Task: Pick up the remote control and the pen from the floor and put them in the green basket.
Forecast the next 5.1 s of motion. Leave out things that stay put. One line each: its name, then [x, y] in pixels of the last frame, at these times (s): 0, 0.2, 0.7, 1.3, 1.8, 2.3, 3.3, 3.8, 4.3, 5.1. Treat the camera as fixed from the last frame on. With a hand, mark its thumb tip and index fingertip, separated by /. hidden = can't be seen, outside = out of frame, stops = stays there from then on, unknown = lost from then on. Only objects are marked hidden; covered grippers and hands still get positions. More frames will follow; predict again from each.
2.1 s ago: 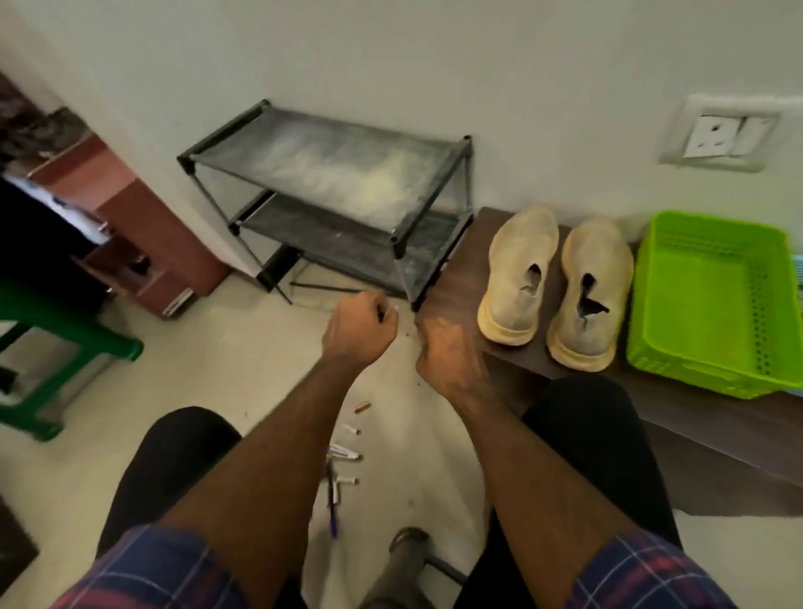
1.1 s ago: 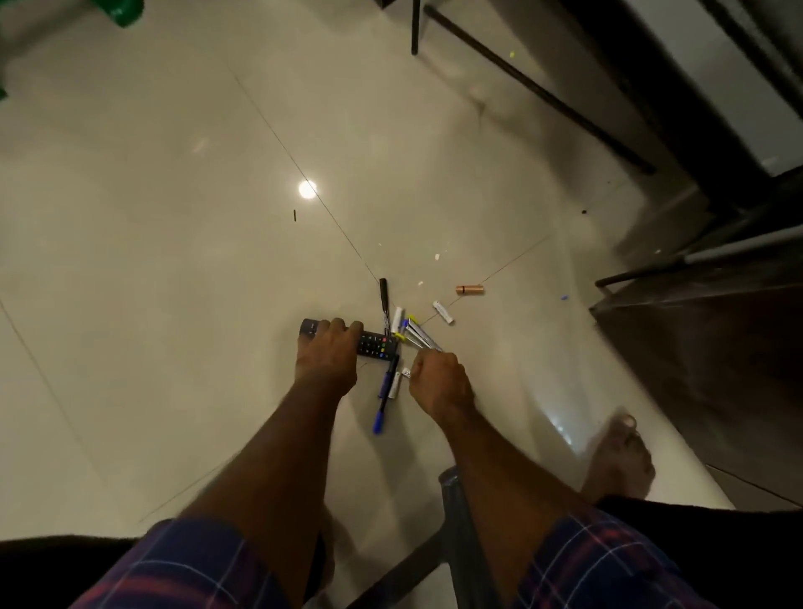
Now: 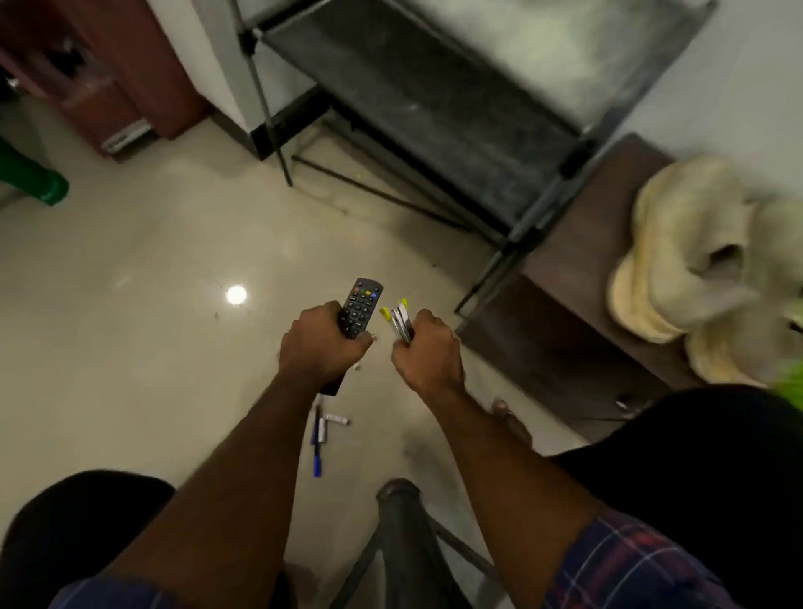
black remote control: [350, 334] [478, 321] outside outside outside outside outside stops
yellow and silver stapler: [401, 324] [520, 321] outside outside hidden hidden outside stops
left hand: [370, 335]/[347, 330] [491, 320]/[455, 317] outside outside outside outside [520, 231]/[489, 271] [319, 381]/[311, 390] [312, 382]/[303, 385] [301, 387]/[290, 392]
right hand: [405, 341]/[414, 330] [513, 342]/[528, 340] outside outside outside outside [575, 268]/[578, 267] [387, 387]/[387, 383] [353, 365]/[352, 359] [325, 386]/[308, 383]

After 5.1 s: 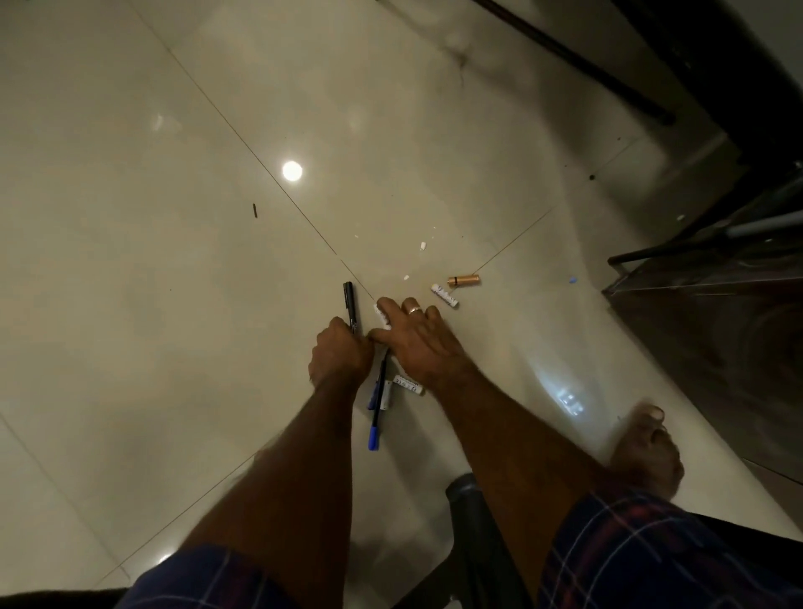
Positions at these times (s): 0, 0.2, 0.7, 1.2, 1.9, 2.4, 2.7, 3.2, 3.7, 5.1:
black-capped pen: [353, 313] [357, 317] [351, 311] [344, 319] [533, 270] hidden hidden hidden outside hidden
clear pen with blue cap: [378, 378] [385, 368] [399, 334] [358, 311] outside hidden hidden hidden hidden hidden
left hand: [363, 333]/[347, 335] [363, 338]/[350, 338] [356, 329]/[346, 329] [349, 338]/[350, 345] [555, 321]/[554, 321] unknown
right hand: [398, 341]/[374, 332] [398, 337]/[389, 334] [435, 324]/[421, 315] [390, 308]/[389, 292] [676, 324]/[683, 331] unknown

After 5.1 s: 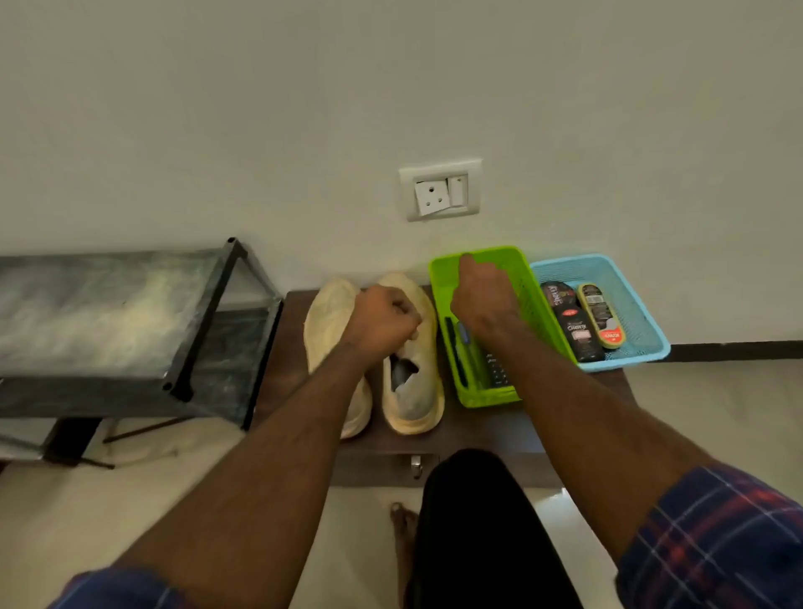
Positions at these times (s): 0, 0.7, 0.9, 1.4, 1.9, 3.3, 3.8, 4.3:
black pen with blue cap: outside outside outside outside outside [219, 587] [234, 524] [447, 351]
white battery: [239, 576] [239, 576] [239, 576] [239, 576] [239, 576] [250, 550] [259, 499] [503, 323]
left hand: [411, 315]/[412, 326] outside outside outside outside [223, 589]/[218, 596] [235, 524]/[234, 526] [456, 355]/[442, 355]
right hand: [471, 287]/[471, 271] [219, 584]/[221, 571] outside outside outside [242, 561]/[259, 552] [254, 520]/[262, 533] [487, 329]/[501, 352]

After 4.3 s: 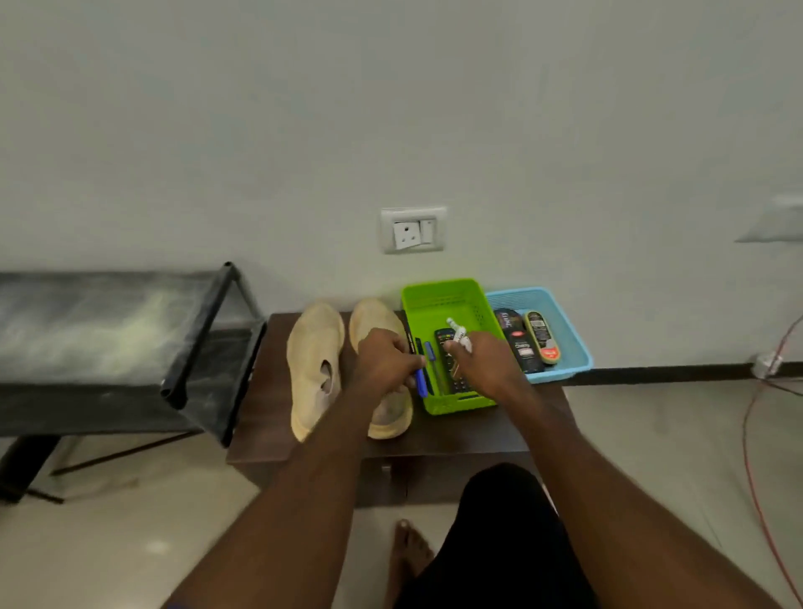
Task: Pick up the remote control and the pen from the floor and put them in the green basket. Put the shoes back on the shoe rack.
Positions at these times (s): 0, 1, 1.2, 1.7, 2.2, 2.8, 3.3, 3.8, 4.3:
black pen with blue cap: [417, 360] [443, 369] stops
beige shoe: [315, 369] [315, 369] [315, 369] [315, 369] [315, 369] [315, 369] [315, 369] [317, 370] [294, 352]
beige shoe: [381, 369] [381, 369] [381, 369] [381, 369] [381, 369] [381, 369] [381, 369] [379, 367] [350, 357]
left hand: [424, 364]/[412, 363] [427, 314]/[420, 316] [424, 324]/[416, 327] [417, 325]/[412, 329] [399, 325]/[399, 331] [402, 334]/[398, 342] [381, 350]/[378, 355] [328, 410]/[314, 389] [265, 367]/[256, 361]
right hand: [449, 343]/[460, 362] [464, 320]/[465, 316] [465, 314]/[460, 311] [448, 317]/[447, 309] [440, 307]/[432, 301] [422, 329]/[421, 326] [416, 330]/[405, 324] [374, 410]/[372, 393] [339, 380]/[342, 369]

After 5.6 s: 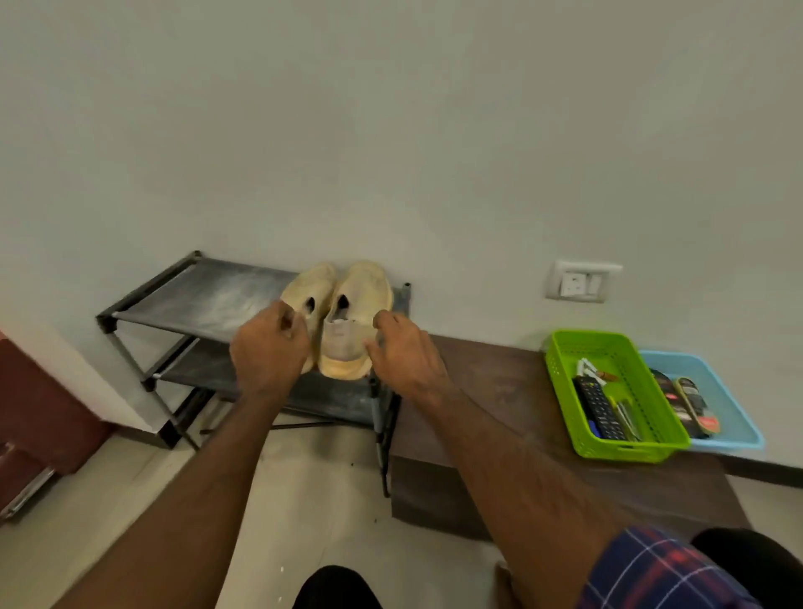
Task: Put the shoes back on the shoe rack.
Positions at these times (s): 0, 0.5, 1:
beige shoe: [305, 314] [326, 308] [326, 308]
left hand: [300, 312]/[292, 324] [585, 420]/[561, 413] [594, 437]/[581, 411]
right hand: [369, 340]/[375, 327] [666, 440]/[665, 426] [664, 436]/[667, 432]

